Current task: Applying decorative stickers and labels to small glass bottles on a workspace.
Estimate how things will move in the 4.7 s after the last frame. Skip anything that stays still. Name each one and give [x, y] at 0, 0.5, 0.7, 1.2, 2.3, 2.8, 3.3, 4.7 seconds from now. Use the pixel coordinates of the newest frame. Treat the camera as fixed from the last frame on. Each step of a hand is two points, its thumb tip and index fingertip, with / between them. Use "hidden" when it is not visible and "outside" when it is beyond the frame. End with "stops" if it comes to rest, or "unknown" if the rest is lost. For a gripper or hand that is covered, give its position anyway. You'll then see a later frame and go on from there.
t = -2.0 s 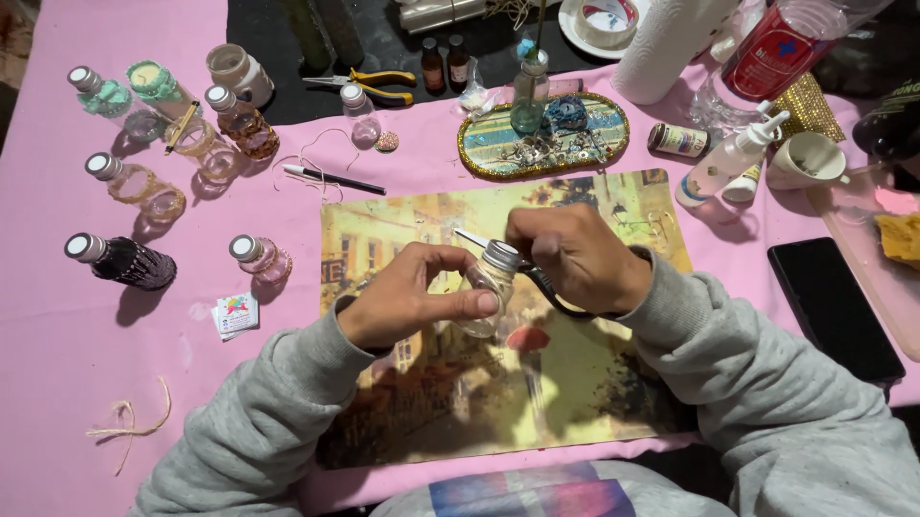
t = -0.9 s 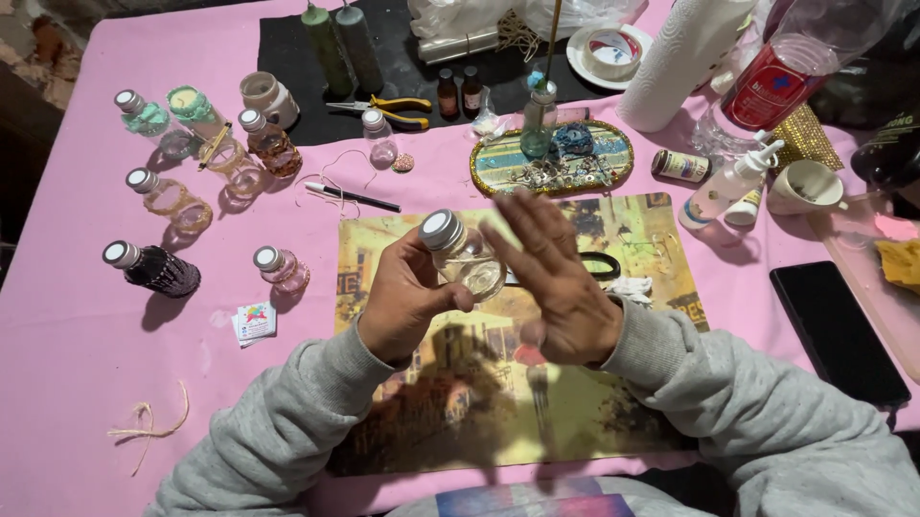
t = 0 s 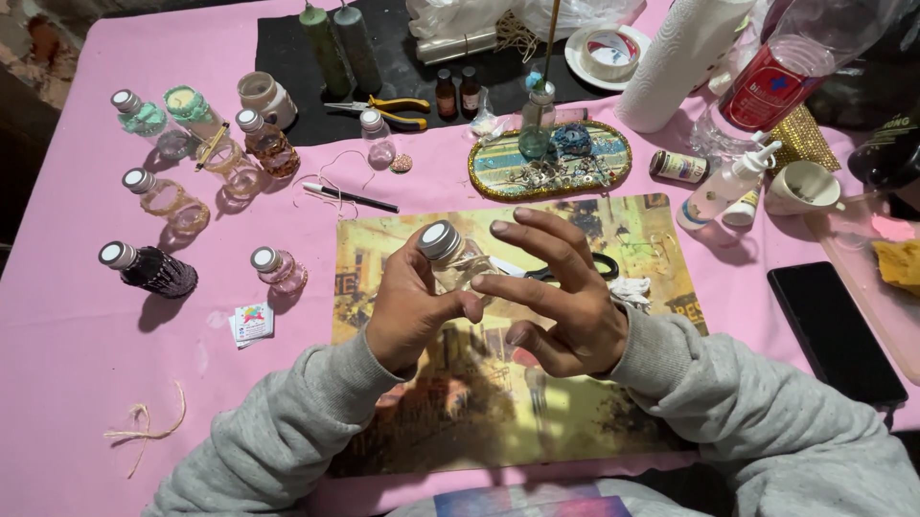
small clear glass bottle with silver cap and thin twine: [457, 260] [459, 260] [461, 256] [469, 267] [468, 265] [468, 270] [471, 271] [481, 280]
left hand: [488, 301]/[472, 249] [487, 304]/[471, 244] [486, 301]/[472, 242] [475, 303]/[482, 248] [483, 306]/[482, 253] [499, 312]/[472, 259] [494, 310]/[468, 271] [495, 325]/[496, 272]
right hand: [512, 329]/[485, 282] [515, 332]/[490, 289] [516, 327]/[499, 289] [555, 322]/[538, 285] [540, 330]/[520, 282] [525, 338]/[499, 287] [524, 353]/[486, 292] [528, 296]/[519, 280]

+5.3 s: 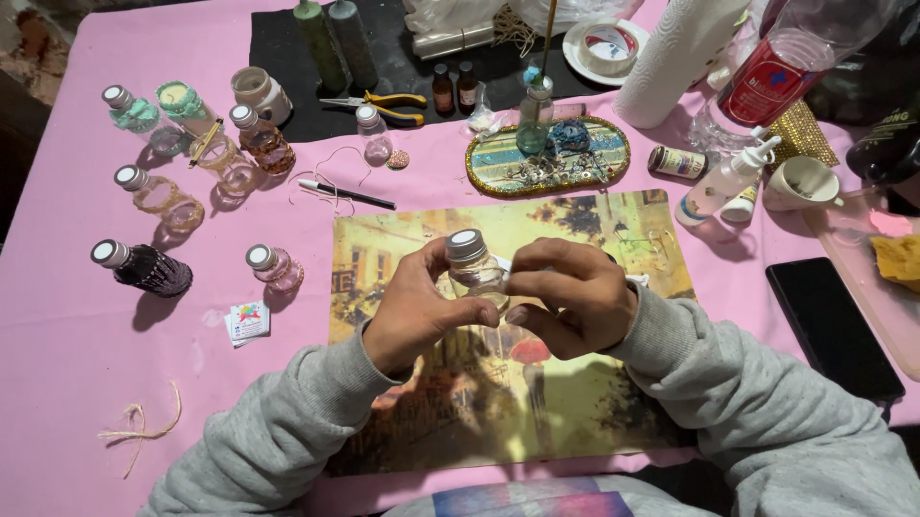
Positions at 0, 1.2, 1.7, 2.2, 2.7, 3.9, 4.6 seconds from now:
left hand: [498, 317]/[491, 262] [484, 287]/[469, 253] [475, 289]/[477, 246] [441, 289]/[477, 242] [447, 310]/[476, 241] [484, 317]/[457, 240] [490, 317]/[462, 243]
right hand: [514, 312]/[513, 288] [509, 276]/[492, 245] [526, 267]/[513, 237] [541, 243]/[526, 224] [567, 251]/[572, 280] [514, 307]/[511, 277] [524, 308]/[512, 288]

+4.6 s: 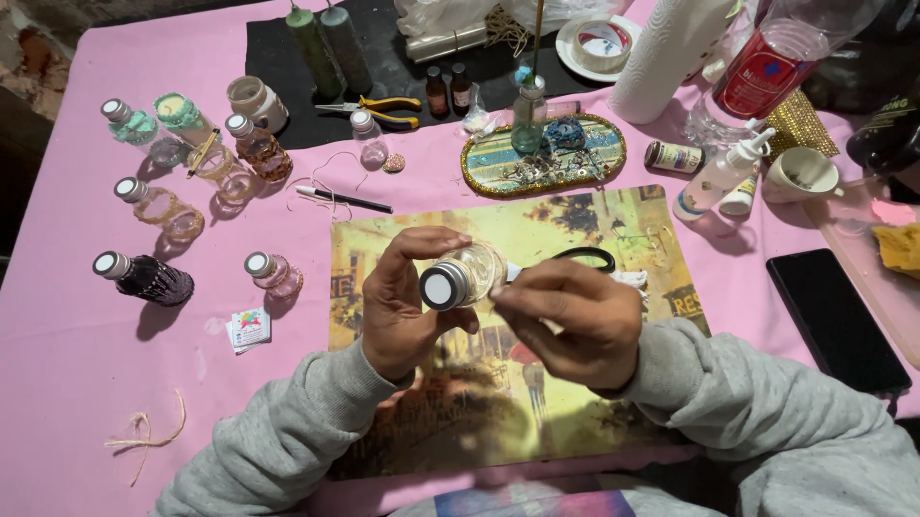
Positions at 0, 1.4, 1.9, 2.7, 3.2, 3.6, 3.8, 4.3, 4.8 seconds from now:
small clear glass bottle with silver cap and thin twine: [464, 276] [492, 273] [503, 280] [339, 191] [288, 217] [279, 231] stops
black-handled scissors: [561, 266] [561, 266] [561, 266] [561, 266] hidden hidden hidden [498, 290] [533, 279]
left hand: [483, 322]/[452, 248] [511, 316]/[457, 247] [403, 255]/[410, 260] [539, 423]/[563, 415] [549, 448]/[525, 427] [549, 440]/[525, 423] [550, 441]/[525, 415] [512, 429]/[501, 418] [536, 424]/[534, 347]
right hand: [516, 312]/[502, 293] [501, 274]/[490, 244] [533, 250]/[509, 234] [317, 181]/[309, 170] [272, 221]/[246, 212] [265, 236]/[238, 232] [261, 208]/[220, 197] [548, 276]/[533, 263] [581, 290]/[564, 263]

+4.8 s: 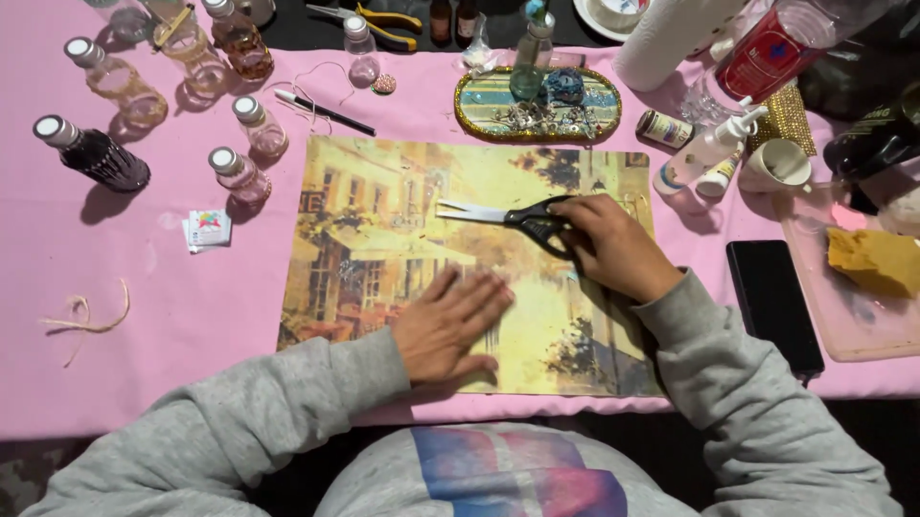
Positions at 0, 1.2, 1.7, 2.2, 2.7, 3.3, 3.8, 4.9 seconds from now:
black-handled scissors: [520, 218] [533, 203] stops
small stack of colorful white stickers: [207, 228] [207, 228] [207, 228] [211, 235] [217, 235] [410, 241] [416, 245] [474, 200]
left hand: [497, 363]/[506, 290] [350, 270]/[464, 274] [272, 292]/[229, 299] [215, 248]/[203, 211] [227, 250]/[208, 219] [382, 233]/[398, 199] [404, 252]/[405, 232] [468, 190]/[469, 176]
right hand: [564, 239]/[553, 209] [431, 412]/[386, 359] [553, 299]/[575, 311] [549, 310]/[563, 301] [535, 313]/[548, 306] [513, 301]/[521, 293] [474, 282]/[495, 270] [499, 169]/[484, 165]

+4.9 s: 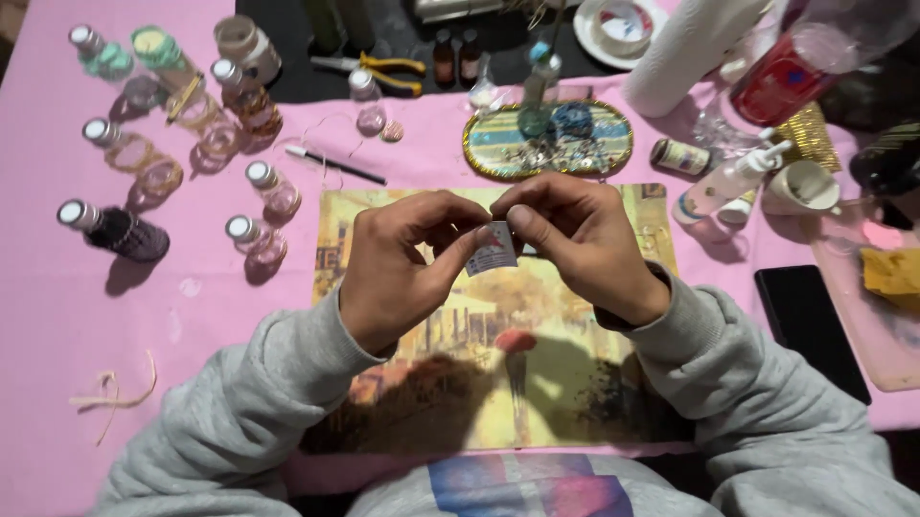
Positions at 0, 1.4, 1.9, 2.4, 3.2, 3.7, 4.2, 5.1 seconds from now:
small stack of colorful white stickers: [490, 247] [495, 310] stops
left hand: [485, 237]/[485, 224] [503, 256]/[499, 217] [478, 248]/[485, 233] [485, 263]/[496, 246] [495, 281]/[487, 265] [491, 309]/[499, 289] [494, 309]/[493, 295] [501, 377]/[493, 366]
right hand: [514, 216]/[499, 213] [528, 249]/[496, 240] [536, 267]/[498, 252] [548, 267]/[512, 264] [538, 288]/[496, 272] [540, 338]/[503, 328] [539, 340]/[507, 330] [546, 253]/[538, 275]

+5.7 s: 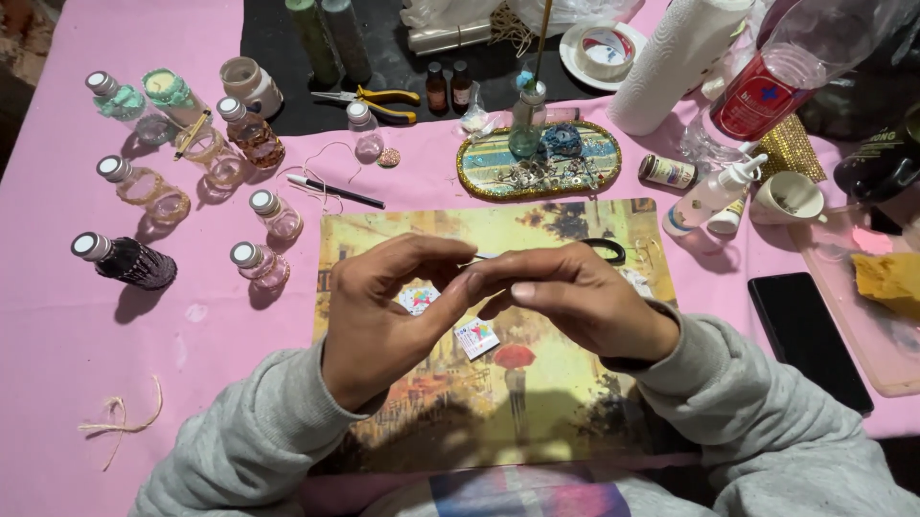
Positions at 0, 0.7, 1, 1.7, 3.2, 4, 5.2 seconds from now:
small stack of colorful white stickers: [476, 337] [476, 337] [476, 337] [476, 337] [494, 284] [485, 309] [481, 294]
left hand: [473, 281]/[465, 248] [456, 280]/[470, 270] [433, 244]/[458, 239] [407, 285]/[494, 251] [493, 292]/[497, 256] [492, 296]/[492, 285] [486, 285]/[482, 269]
right hand: [523, 294]/[479, 280] [520, 304]/[480, 288] [519, 298]/[483, 264] outside/[476, 430] [508, 283]/[500, 278] [516, 282]/[498, 290] [517, 276]/[497, 282]

